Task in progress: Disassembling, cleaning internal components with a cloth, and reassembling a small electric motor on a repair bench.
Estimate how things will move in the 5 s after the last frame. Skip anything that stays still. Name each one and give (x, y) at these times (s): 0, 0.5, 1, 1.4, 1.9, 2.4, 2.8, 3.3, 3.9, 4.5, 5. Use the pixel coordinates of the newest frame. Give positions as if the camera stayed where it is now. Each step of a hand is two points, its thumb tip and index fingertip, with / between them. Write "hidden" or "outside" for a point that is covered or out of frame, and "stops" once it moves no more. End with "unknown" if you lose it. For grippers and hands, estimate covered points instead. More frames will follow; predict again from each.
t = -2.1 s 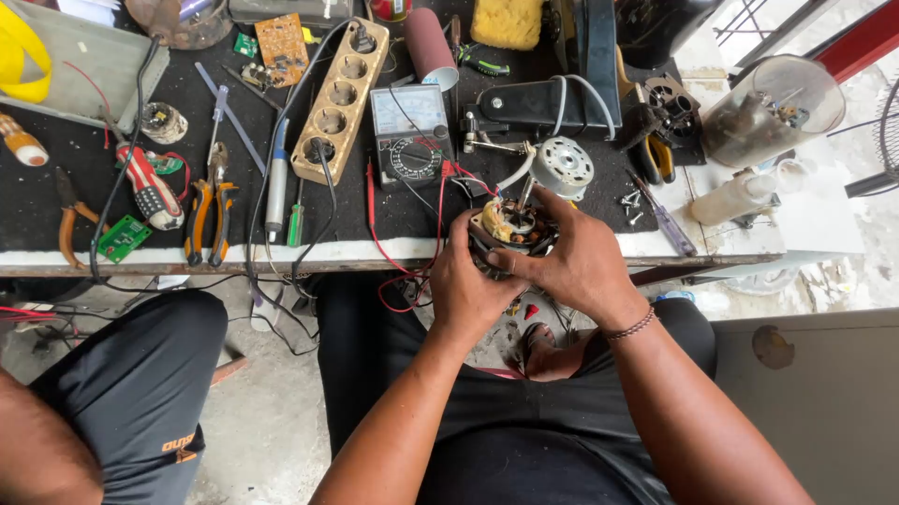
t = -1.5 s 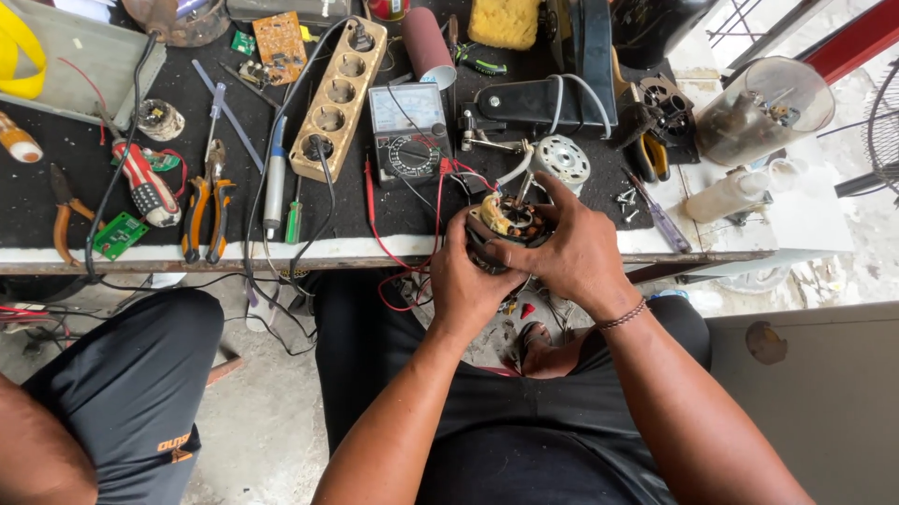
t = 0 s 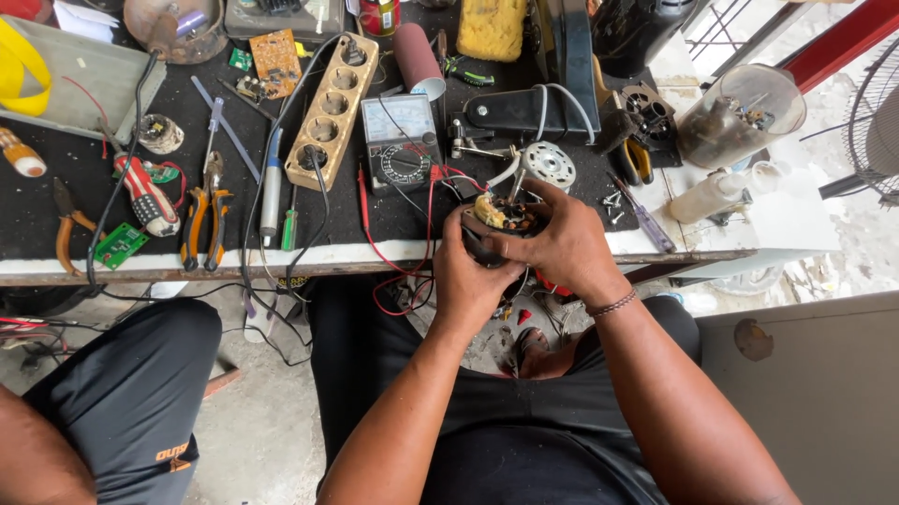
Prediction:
copper-wound motor stator with wires: (503, 220) (502, 216) (503, 213) (508, 214) (511, 215) (516, 222) (520, 218) (527, 204) (544, 179) (509, 191) (502, 206)
motor housing with rotor and shaft: (485, 251) (484, 247) (486, 246) (491, 247) (494, 246) (498, 253) (502, 251) (506, 247) (513, 274) (447, 341) (438, 341)
left hand: (527, 256)/(474, 205) (529, 254)/(476, 204) (531, 251)/(478, 203) (535, 250)/(481, 200) (535, 255)/(484, 200) (539, 261)/(486, 210) (539, 260)/(487, 209) (546, 259)/(489, 211) (547, 294)/(491, 247) (470, 361)/(441, 306) (450, 358)/(429, 313)
right hand: (486, 239)/(524, 182) (486, 235)/(522, 179) (487, 232)/(523, 178) (492, 234)/(526, 183) (497, 235)/(530, 178) (502, 246)/(531, 186) (506, 239)/(533, 181) (522, 224)/(542, 175) (534, 197)/(558, 149) (495, 219)/(525, 162) (483, 241)/(513, 185)

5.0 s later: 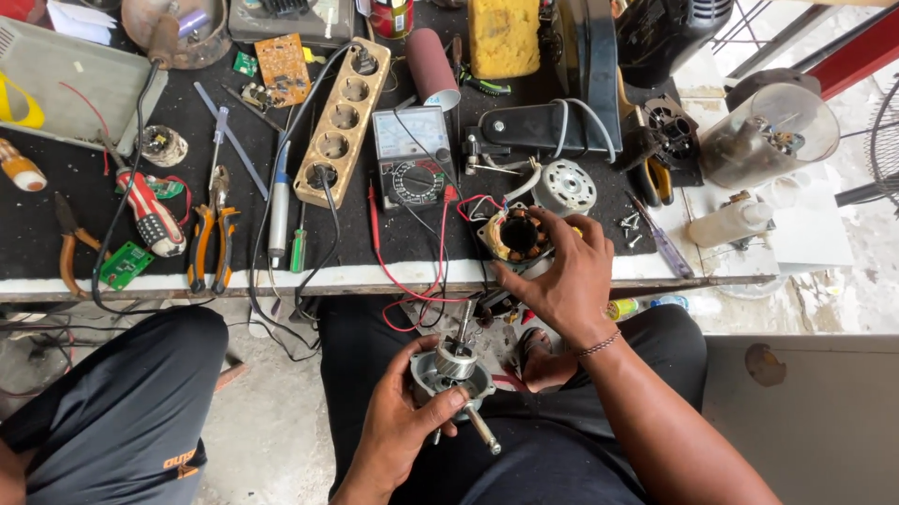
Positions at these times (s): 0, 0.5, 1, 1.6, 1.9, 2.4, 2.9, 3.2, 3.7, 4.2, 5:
motor housing with rotor and shaft: (449, 375) (444, 368) (471, 357) (519, 342) (527, 339) (519, 353) (496, 342) (501, 352) (521, 359) (511, 360) (500, 354)
left hand: (462, 395)/(440, 342) (460, 392)/(427, 334) (506, 393)/(443, 319) (529, 383)/(509, 314) (533, 391)/(515, 309) (473, 357)/(507, 333) (481, 342)/(488, 315) (525, 373)/(501, 324) (556, 397)/(522, 327) (517, 371)/(513, 332) (517, 369)/(499, 317)
right hand: (497, 271)/(530, 214) (496, 278)/(540, 212) (522, 401)/(511, 306) (513, 402)/(511, 308) (513, 398)/(528, 303) (507, 401)/(541, 303) (529, 399)/(539, 320) (520, 397)/(534, 345) (555, 367)/(527, 383) (521, 402)/(531, 356) (522, 391)/(518, 349)

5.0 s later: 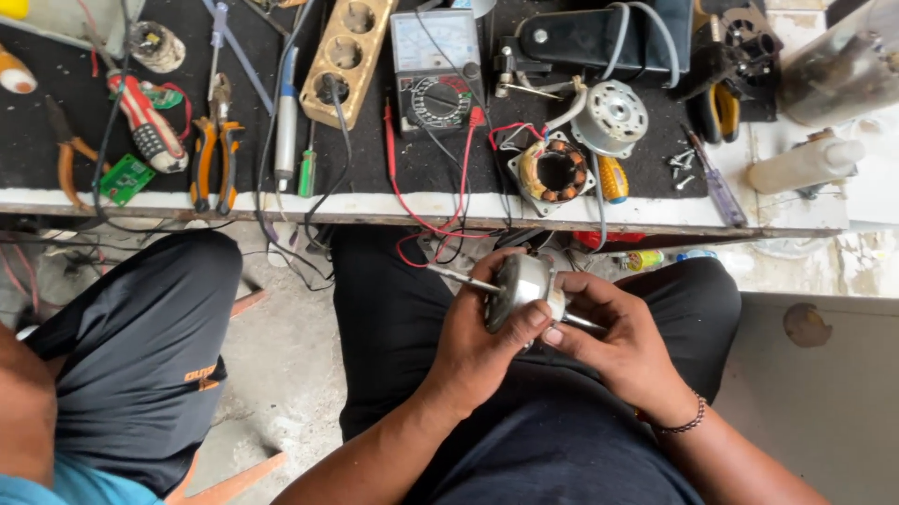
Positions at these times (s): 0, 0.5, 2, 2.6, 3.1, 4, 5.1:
motor housing with rotor and shaft: (524, 295) (495, 288) (428, 153) (423, 143) (441, 144) stops
silver vented motor end cover: (611, 116) (611, 116) (685, 165) (676, 168) (662, 174) (634, 192) (541, 242)
left hand: (544, 311)/(526, 255) (475, 268)/(508, 278) (458, 153)/(410, 174) (445, 139)/(410, 162) (478, 160)/(416, 123) (516, 207)/(441, 128) (587, 279)/(519, 188)
right hand: (545, 335)/(544, 292) (622, 154)/(675, 101) (671, 199)/(729, 154) (663, 203)/(721, 161) (647, 212)/(704, 166) (616, 242)/(690, 178) (691, 240)/(647, 272)

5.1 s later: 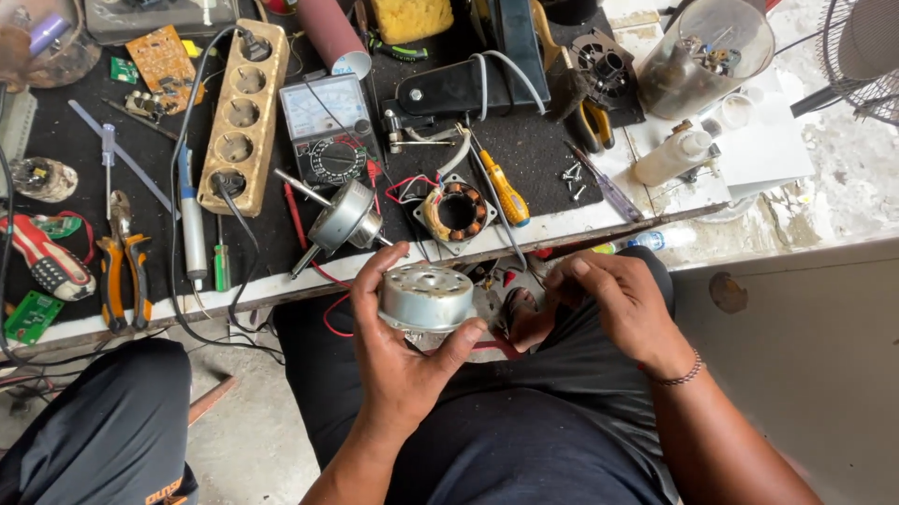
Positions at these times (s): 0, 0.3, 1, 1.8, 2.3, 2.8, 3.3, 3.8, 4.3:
silver vented motor end cover: (426, 299) (463, 308) (523, 310) (532, 326) (517, 370) (460, 413) (442, 400) (400, 288) (394, 81)
left hand: (474, 324)/(397, 253) (503, 340)/(449, 264) (545, 380)/(469, 254) (538, 426)/(495, 274) (537, 455)/(498, 325) (503, 469)/(434, 365) (480, 461)/(407, 348) (421, 329)/(383, 236) (365, 74)/(386, 76)
right hand: (576, 258)/(552, 293) (545, 317)/(539, 275) (548, 311)/(556, 285) (549, 329)/(534, 297) (551, 367)/(516, 344) (628, 366)/(606, 346) (625, 361)/(616, 340) (549, 316)/(554, 318) (535, 287)/(542, 287)

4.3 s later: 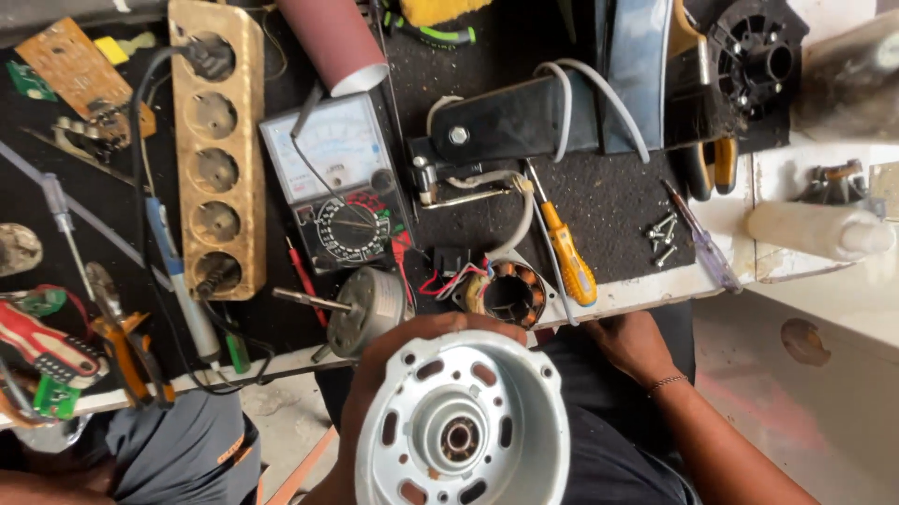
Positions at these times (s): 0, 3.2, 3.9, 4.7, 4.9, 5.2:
silver vented motor end cover: (462, 428) (654, 475) outside outside (537, 489) (549, 461)
small crumpled white cloth: hidden hidden outside (671, 483) outside outside
left hand: (421, 483)/(441, 329) (530, 454)/(545, 456) outside/(568, 497) outside/(575, 483) (490, 471)/(536, 420) (505, 443)/(536, 392)
right hand: (583, 316)/(590, 304) outside/(633, 467) outside (672, 487)/(673, 476) outside outside

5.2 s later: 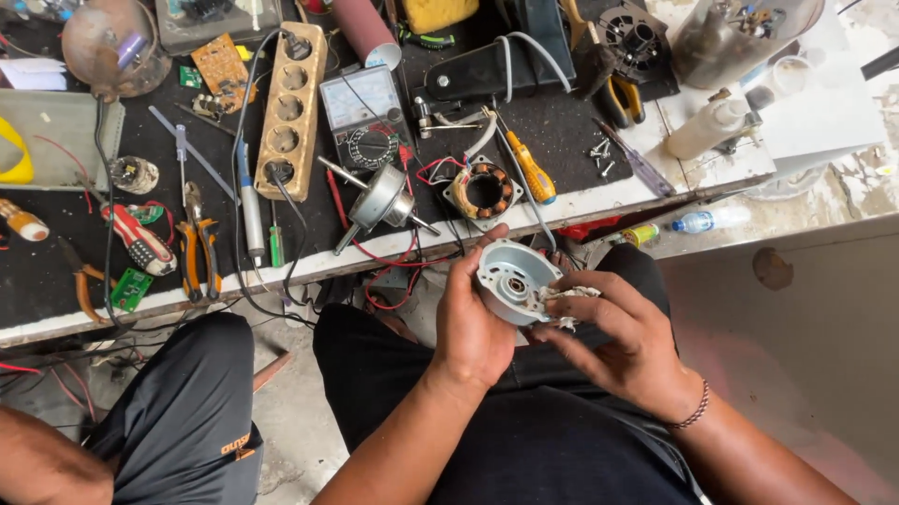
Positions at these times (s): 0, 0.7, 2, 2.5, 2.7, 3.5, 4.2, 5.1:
silver vented motor end cover: (518, 283) (538, 306) (511, 314) (515, 322) (514, 329) (511, 318) (470, 299) (495, 315)
small crumpled white cloth: (567, 306) (590, 289) (564, 318) (543, 332) (541, 332) (537, 328) (554, 300) (571, 320)
left hand: (477, 252)/(503, 227) (560, 385)/(545, 244) (495, 324)/(517, 256) (485, 320)/(525, 264) (481, 341)/(523, 260) (471, 308)/(507, 249) (412, 314)/(463, 244) (435, 294)/(495, 256)
right hand: (541, 329)/(546, 303) (577, 273)/(559, 274) (566, 329)/(570, 311) (553, 346)/(550, 336) (551, 333)/(545, 328) (549, 330)/(531, 315) (566, 309)/(551, 307) (574, 345)/(567, 324)

